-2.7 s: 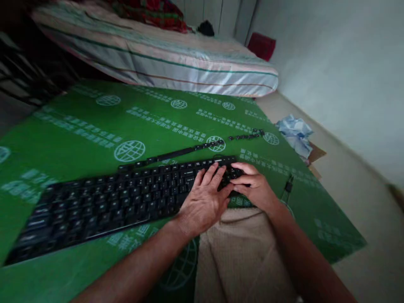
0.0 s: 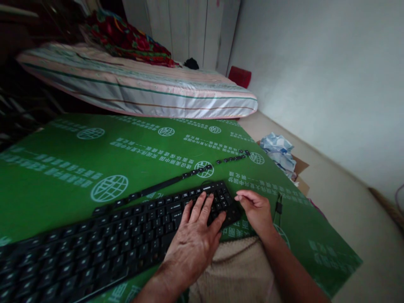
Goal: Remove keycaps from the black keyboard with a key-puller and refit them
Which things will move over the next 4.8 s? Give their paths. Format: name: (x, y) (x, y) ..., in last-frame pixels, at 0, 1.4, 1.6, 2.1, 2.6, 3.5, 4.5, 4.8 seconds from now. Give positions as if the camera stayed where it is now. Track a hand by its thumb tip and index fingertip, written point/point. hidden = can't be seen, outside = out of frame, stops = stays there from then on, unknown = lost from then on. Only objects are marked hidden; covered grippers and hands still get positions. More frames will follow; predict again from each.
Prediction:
small black keycap: (242, 151) (240, 151) (240, 151) (237, 151) (229, 190) (225, 209) stops
right hand: (240, 197)/(236, 195) (244, 153)/(239, 152) (244, 154)/(239, 154) (240, 151)/(238, 153) (232, 192)/(231, 195) (230, 213)/(229, 216) (233, 212)/(226, 212) (233, 211)/(228, 214)

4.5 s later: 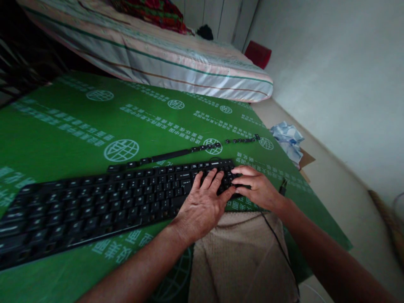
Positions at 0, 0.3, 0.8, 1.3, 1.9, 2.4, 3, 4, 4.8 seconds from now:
left hand: (227, 203)/(235, 187) (226, 202)/(234, 187) (225, 202)/(234, 187) (225, 203)/(234, 188) (225, 203)/(229, 190) (227, 201)/(235, 185) (227, 202)/(235, 186) (226, 201)/(228, 186) (205, 205)/(206, 185)
right hand: (237, 187)/(229, 187) (236, 186)/(231, 188) (235, 185)/(231, 186) (236, 188)/(232, 188) (236, 187)/(233, 188) (236, 187)/(233, 189) (237, 189)/(232, 189) (236, 197)/(231, 190) (244, 183)/(242, 176)

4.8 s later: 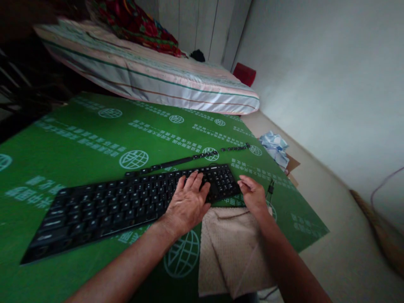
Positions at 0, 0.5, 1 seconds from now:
left hand: (208, 202)/(208, 185) (191, 206)/(190, 181) (181, 216)/(179, 185)

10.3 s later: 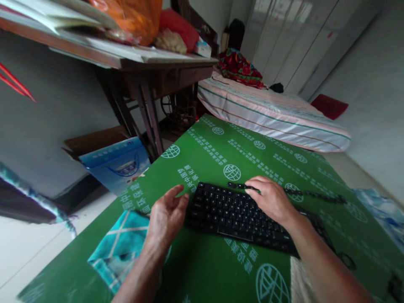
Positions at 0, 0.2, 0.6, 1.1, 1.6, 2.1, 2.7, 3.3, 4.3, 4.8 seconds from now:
wide black keycap: (232, 184) (232, 184) (230, 184) (214, 203) (197, 263) (198, 276) (194, 272) (197, 228) stops
right hand: (248, 189)/(243, 188) (234, 185)/(233, 187) (231, 187)/(230, 191) (215, 203)/(213, 199) (198, 270)/(197, 258) (198, 286)/(195, 271) (200, 277)/(196, 272) (201, 231)/(198, 226) (200, 228)/(199, 231) (202, 232)/(200, 227)

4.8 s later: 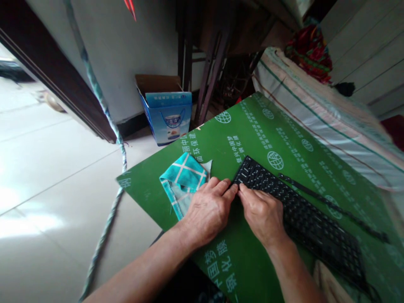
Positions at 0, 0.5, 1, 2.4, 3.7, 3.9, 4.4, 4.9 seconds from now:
small black keycap: (282, 176) (282, 176) (282, 176) (282, 176) (284, 169) (273, 179) (250, 190) (245, 190)
left hand: (232, 198)/(238, 188) (233, 199)/(237, 188) (233, 199)/(237, 188) (232, 194)/(237, 182) (233, 196)/(239, 183) (234, 194)/(237, 185) (234, 198)/(234, 198) (234, 199)/(237, 194)
right hand: (243, 192)/(239, 188) (247, 200)/(239, 188) (244, 198)/(242, 188) (295, 208)/(286, 202) (282, 172)/(279, 171) (275, 182)/(271, 181) (254, 194)/(247, 191) (247, 193)/(243, 190)

